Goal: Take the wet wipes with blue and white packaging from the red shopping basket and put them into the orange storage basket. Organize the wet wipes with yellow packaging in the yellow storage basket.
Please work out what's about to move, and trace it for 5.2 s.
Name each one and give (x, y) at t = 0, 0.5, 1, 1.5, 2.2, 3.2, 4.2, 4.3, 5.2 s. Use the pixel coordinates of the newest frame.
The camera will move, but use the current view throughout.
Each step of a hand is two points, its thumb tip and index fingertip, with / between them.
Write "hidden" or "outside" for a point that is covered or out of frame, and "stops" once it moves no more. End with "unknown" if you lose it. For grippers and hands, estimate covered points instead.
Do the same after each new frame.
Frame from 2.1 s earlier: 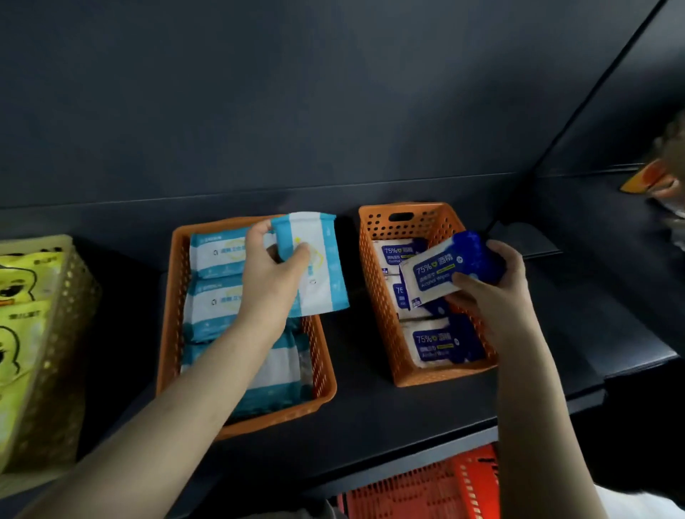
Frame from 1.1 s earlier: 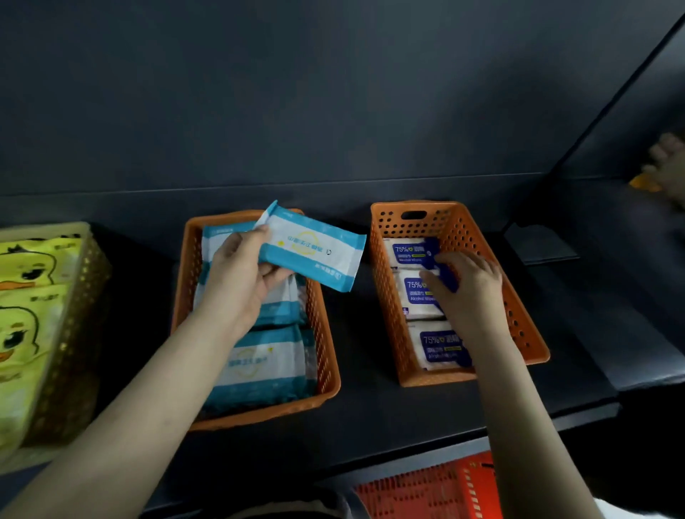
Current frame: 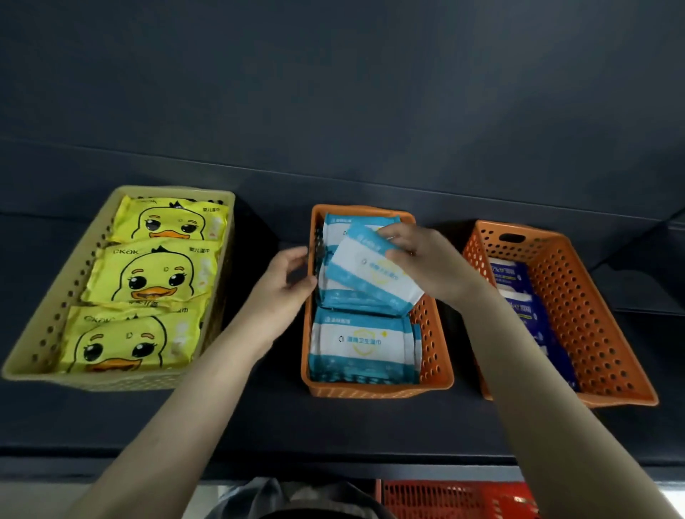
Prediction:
teal and white wipes pack: (375, 270) (362, 280) stops
teal and white wipes pack: (353, 229) (353, 229) (355, 233) (367, 236) stops
yellow duck wipes pack: (154, 275) (154, 275) (154, 275) (154, 275) (154, 275) (171, 274) (164, 273) (150, 277) (154, 274)
left hand: (314, 273)/(312, 246) (314, 280)/(313, 251) (312, 280)/(311, 253) (146, 235)/(153, 213) (158, 230)/(177, 200) (140, 292)/(167, 239) (133, 280)/(156, 238) (119, 302)/(142, 261) (112, 361)/(145, 298)
right hand: (389, 249)/(376, 231) (356, 271)/(347, 244) (356, 231)/(347, 214) (257, 243)/(252, 217) (185, 236)/(189, 204) (171, 286)/(175, 234) (161, 277)/(170, 233) (146, 300)/(153, 261) (152, 347)/(154, 295)

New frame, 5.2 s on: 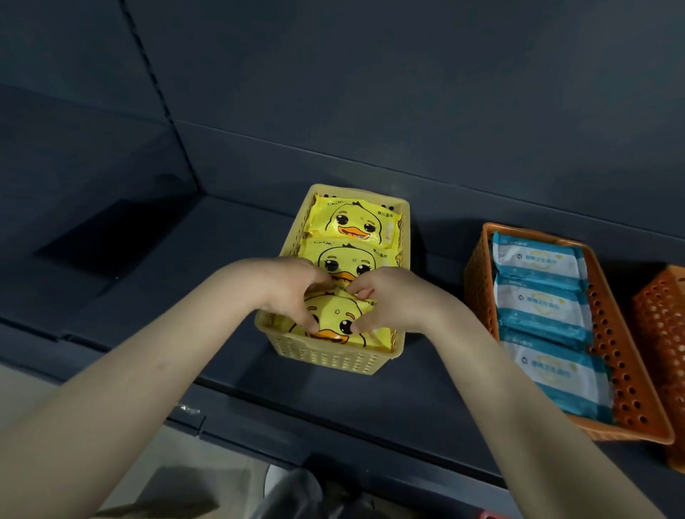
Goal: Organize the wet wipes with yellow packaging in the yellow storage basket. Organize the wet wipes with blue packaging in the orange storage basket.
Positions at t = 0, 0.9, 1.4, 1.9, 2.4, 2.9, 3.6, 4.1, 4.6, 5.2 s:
teal and white wipes pack: (538, 261) (538, 261) (538, 261) (538, 261) (528, 261) (522, 260) (529, 258) stops
yellow duck wipes pack: (337, 319) (338, 316) (322, 316) stops
left hand: (319, 333)/(336, 283) (315, 325)/(340, 284) (323, 305)/(352, 258) (505, 273)/(503, 230) (503, 267)/(491, 228) (499, 264)/(493, 237) (501, 277)/(501, 241) (502, 289)/(498, 251) (515, 309)/(502, 254) (505, 334)/(505, 268)
right hand: (350, 328)/(345, 282) (354, 330)/(350, 285) (382, 317)/(378, 267) (552, 287)/(567, 253) (535, 276)/(553, 250) (525, 275)/(542, 252) (549, 301)/(576, 266) (547, 311)/(567, 298) (559, 335)/(577, 300) (567, 364)/(592, 342)

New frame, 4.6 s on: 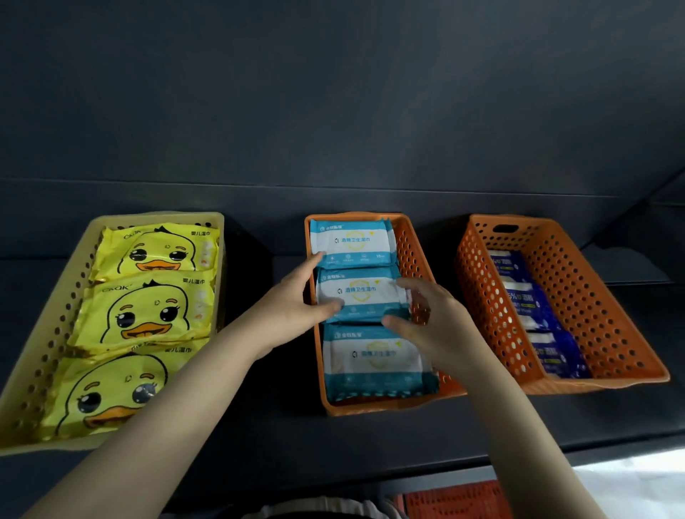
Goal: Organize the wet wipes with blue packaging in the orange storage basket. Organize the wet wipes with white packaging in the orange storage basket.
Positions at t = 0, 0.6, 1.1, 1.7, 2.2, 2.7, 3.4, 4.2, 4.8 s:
left hand: (342, 302)/(324, 247) (334, 334)/(322, 264) (334, 328)/(315, 257) (340, 292)/(330, 259) (340, 285)/(332, 256) (499, 281)/(500, 246) (508, 279)/(506, 242) (495, 276)/(511, 265) (513, 312)/(537, 300)
right hand: (383, 317)/(395, 276) (393, 344)/(412, 313) (387, 350)/(405, 300) (387, 345)/(396, 297) (410, 315)/(417, 274) (549, 288)/(552, 256) (510, 290)/(498, 257) (519, 313)/(519, 287) (546, 355)/(533, 311)

